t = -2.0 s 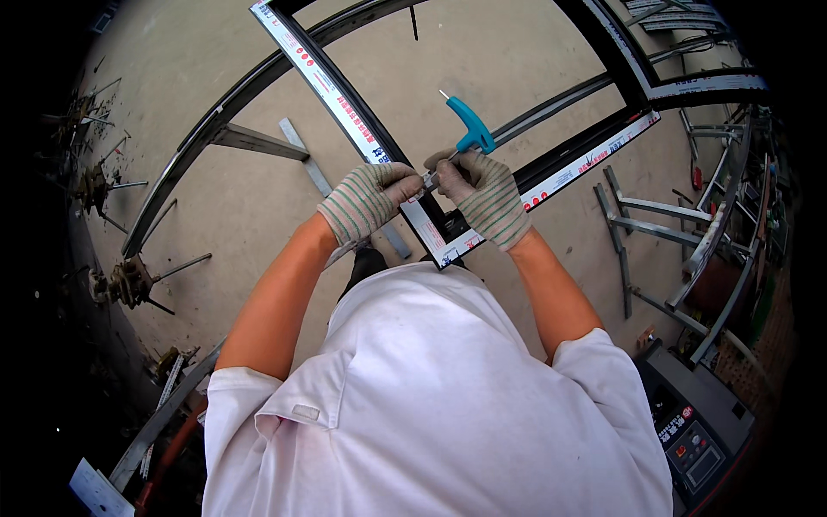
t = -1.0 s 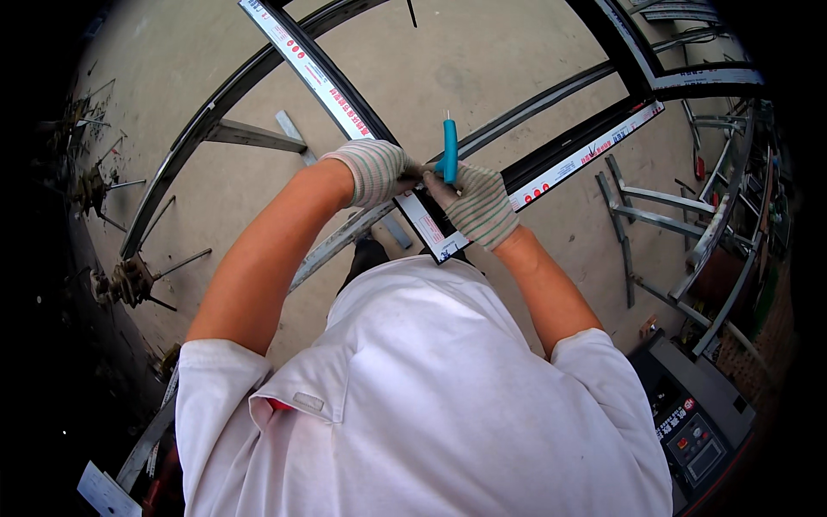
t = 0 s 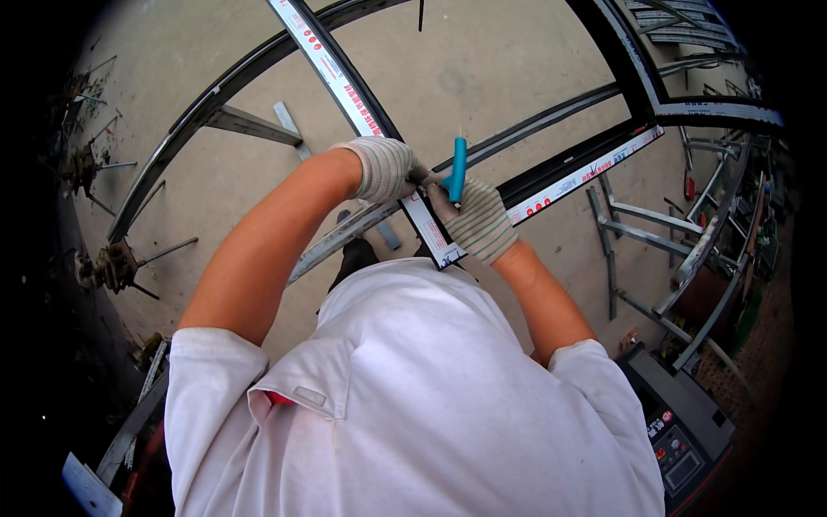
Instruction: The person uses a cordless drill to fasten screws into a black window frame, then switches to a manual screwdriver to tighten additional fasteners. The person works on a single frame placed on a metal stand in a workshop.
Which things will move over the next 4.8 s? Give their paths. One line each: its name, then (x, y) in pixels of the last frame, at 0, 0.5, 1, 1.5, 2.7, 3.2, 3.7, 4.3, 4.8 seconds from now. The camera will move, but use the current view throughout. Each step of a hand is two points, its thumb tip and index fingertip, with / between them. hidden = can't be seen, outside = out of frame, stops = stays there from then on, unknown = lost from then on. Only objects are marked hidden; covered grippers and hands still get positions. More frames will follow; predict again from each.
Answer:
teal T-handle hex key: (457, 172) (465, 185) (460, 173) (459, 169) (463, 192) (448, 180) (459, 180) (450, 164) (467, 189)
right hand: (433, 191)/(434, 189) (435, 194)/(432, 187) (435, 190)/(431, 185) (447, 190)/(448, 168) (452, 165)/(443, 147) (447, 185)/(465, 158) (462, 145)/(463, 132) (448, 178)/(491, 180) (470, 178)/(452, 155)

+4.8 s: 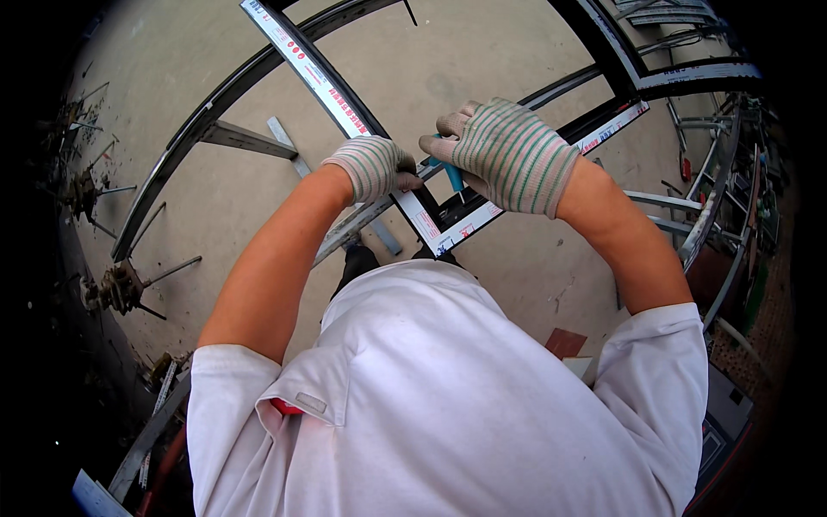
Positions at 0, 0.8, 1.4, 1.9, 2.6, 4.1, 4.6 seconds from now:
teal T-handle hex key: (452, 173) (436, 161) (450, 174) (439, 157) (445, 164) (438, 182) (428, 176)
left hand: (413, 185)/(404, 178) (410, 185)/(403, 179) (410, 184)/(403, 178) (413, 185)/(403, 179) (412, 186)/(404, 177) (327, 190)/(350, 201) (335, 213)/(358, 203)
right hand: (455, 162)/(435, 141) (419, 169)/(461, 157) (460, 169)/(449, 146) (439, 170)/(449, 129) (452, 144)/(434, 127) (455, 162)/(433, 162) (455, 157)/(428, 158)

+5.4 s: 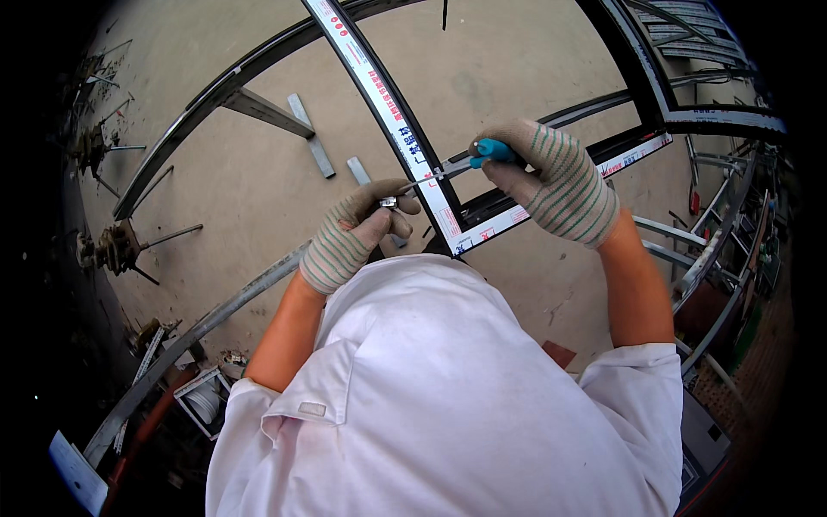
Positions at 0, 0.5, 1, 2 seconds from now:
left hand: (390, 211)/(404, 183) (393, 216)/(412, 179) (394, 220)/(415, 183) (403, 210)/(410, 220)
right hand: (490, 168)/(480, 145) (491, 178)/(484, 155) (487, 172)/(488, 171) (487, 174)/(487, 182)

